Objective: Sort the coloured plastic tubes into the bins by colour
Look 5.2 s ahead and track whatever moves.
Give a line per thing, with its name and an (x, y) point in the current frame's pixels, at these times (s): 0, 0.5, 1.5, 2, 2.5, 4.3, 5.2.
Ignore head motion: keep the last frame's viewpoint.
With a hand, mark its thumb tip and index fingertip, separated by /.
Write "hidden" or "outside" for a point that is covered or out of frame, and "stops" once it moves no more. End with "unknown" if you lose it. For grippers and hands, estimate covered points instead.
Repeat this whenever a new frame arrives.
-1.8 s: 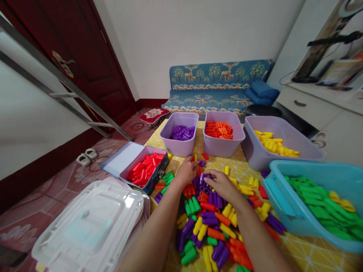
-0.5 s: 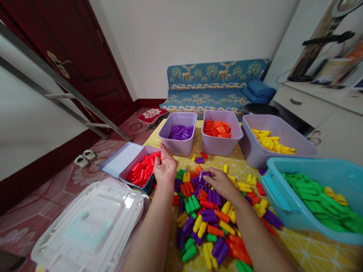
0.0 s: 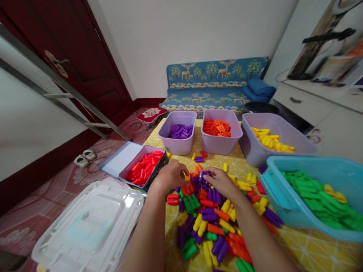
orange tube block: hidden hidden (226, 156) (226, 159) (224, 188) hidden hidden
purple tube block: hidden hidden hidden hidden hidden (195, 180) (202, 159)
purple tube block: hidden hidden hidden hidden (201, 170) (207, 176) (205, 171)
left hand: (187, 183)/(189, 177) (187, 177)/(190, 172) (224, 201)/(227, 180) (197, 184)/(201, 182) (195, 169)/(196, 169) (191, 182)/(196, 179) (202, 159)/(199, 162)
right hand: (204, 176)/(201, 172) (203, 176)/(200, 174) (230, 157)/(230, 153) (230, 159)/(229, 155) (226, 182)/(223, 181) (210, 175)/(207, 173) (208, 169)/(210, 159)

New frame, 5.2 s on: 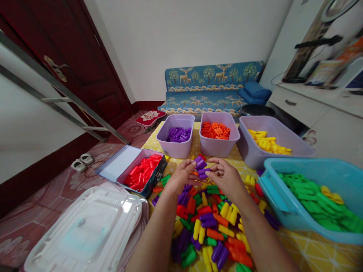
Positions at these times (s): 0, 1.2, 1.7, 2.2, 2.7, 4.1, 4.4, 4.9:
purple tube block: (200, 162) (179, 138) hidden hidden hidden hidden hidden hidden
purple tube block: (203, 174) (205, 170) (214, 175) (212, 182) (205, 171) hidden hidden hidden
left hand: (200, 162)/(197, 166) (182, 143)/(181, 133) (184, 193)/(181, 179) (200, 184)/(201, 180) (202, 169)/(204, 180) (192, 167)/(195, 159) (199, 186)/(195, 169) (199, 179)/(201, 172)
right hand: (207, 172)/(208, 162) (209, 171)/(207, 166) (219, 175)/(216, 173) (215, 179)/(212, 179) (205, 176)/(204, 166) (218, 168)/(215, 166) (219, 179)/(220, 172) (204, 181)/(202, 172)

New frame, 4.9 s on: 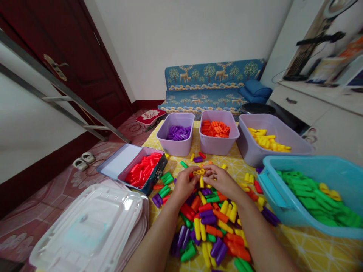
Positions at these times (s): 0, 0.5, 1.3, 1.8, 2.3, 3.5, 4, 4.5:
yellow tube block: (199, 172) (201, 173) (278, 135) hidden hidden hidden hidden hidden
yellow tube block: hidden hidden (208, 183) (204, 179) (200, 176) (200, 175) (200, 165) (200, 165)
green tube block: hidden hidden hidden hidden hidden hidden (207, 191) (201, 177)
left hand: (199, 176)/(201, 170) (202, 176)/(201, 173) (198, 176)/(200, 177) (207, 187)/(209, 181) (198, 178)/(199, 171) (203, 184)/(201, 167) (197, 179)/(199, 171) (203, 180)/(204, 172)
right hand: (204, 179)/(201, 170) (204, 176)/(201, 170) (221, 172)/(217, 166) (211, 180)/(208, 176) (207, 182)/(202, 176) (204, 182)/(197, 164) (214, 197)/(204, 185) (204, 182)/(201, 176)

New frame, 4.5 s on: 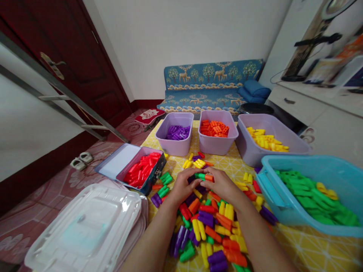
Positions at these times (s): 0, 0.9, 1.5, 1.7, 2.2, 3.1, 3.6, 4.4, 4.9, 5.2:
green tube block: (200, 176) (284, 148) hidden hidden hidden hidden hidden hidden hidden hidden
green tube block: hidden (194, 175) (197, 179) (199, 179) (200, 179) (202, 175) (298, 162) hidden hidden hidden
left hand: (202, 179)/(203, 172) (198, 177)/(199, 170) (193, 183)/(199, 173) (198, 185)/(200, 172) (197, 185)/(203, 175) (195, 170)/(195, 180) (196, 171)/(197, 179) (192, 169)/(196, 175) (185, 165)/(189, 164) (191, 166)/(197, 164)
right hand: (203, 182)/(200, 176) (272, 152)/(279, 148) (210, 171)/(208, 167) (207, 182)/(202, 172) (205, 182)/(199, 173) (203, 176)/(201, 173) (296, 160)/(277, 153) (206, 177)/(203, 167) (223, 178)/(230, 165) (230, 178)/(238, 170)

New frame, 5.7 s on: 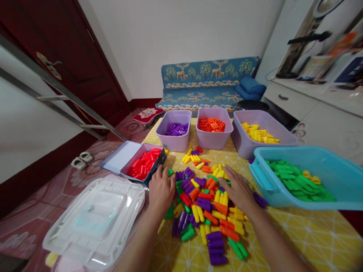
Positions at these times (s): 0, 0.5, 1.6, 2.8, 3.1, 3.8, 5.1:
pile of mixed coloured tubes: (204, 204) (209, 199) (208, 197) (205, 180) (206, 180) (205, 168) (207, 173)
green tube block: hidden hidden hidden hidden hidden (207, 181) (206, 193)
left hand: (172, 175)/(169, 167) (182, 182)/(180, 173) (199, 239)/(192, 198) (192, 205)/(189, 179) (197, 233)/(198, 198) (197, 169)/(197, 156) (197, 166)/(198, 164)
right hand: (220, 178)/(221, 167) (237, 205)/(241, 185) (222, 247)/(230, 209) (229, 194)/(227, 175) (234, 238)/(225, 203) (210, 175)/(209, 164) (218, 173)/(219, 167)

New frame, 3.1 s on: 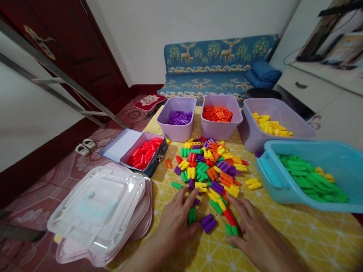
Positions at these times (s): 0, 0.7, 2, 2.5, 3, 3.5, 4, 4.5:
pile of mixed coloured tubes: (209, 172) (209, 161) (210, 165) stops
green tube block: hidden hidden (200, 159) (204, 164) (204, 166) (204, 161) (205, 161) (202, 159)
green tube block: hidden (214, 179) (213, 193) stops
left hand: (197, 224)/(200, 190) (200, 161)/(200, 147) (200, 158)/(201, 156) (200, 157)/(202, 163) (202, 160)/(202, 157) (200, 158)/(203, 156) (205, 165)/(208, 159) (205, 161)/(206, 154)
right hand: (235, 230)/(227, 196) (214, 167)/(213, 157) (223, 166)/(224, 160) (219, 184)/(219, 177) (221, 168)/(215, 163) (203, 186)/(206, 171) (212, 174)/(211, 173) (221, 170)/(222, 160)

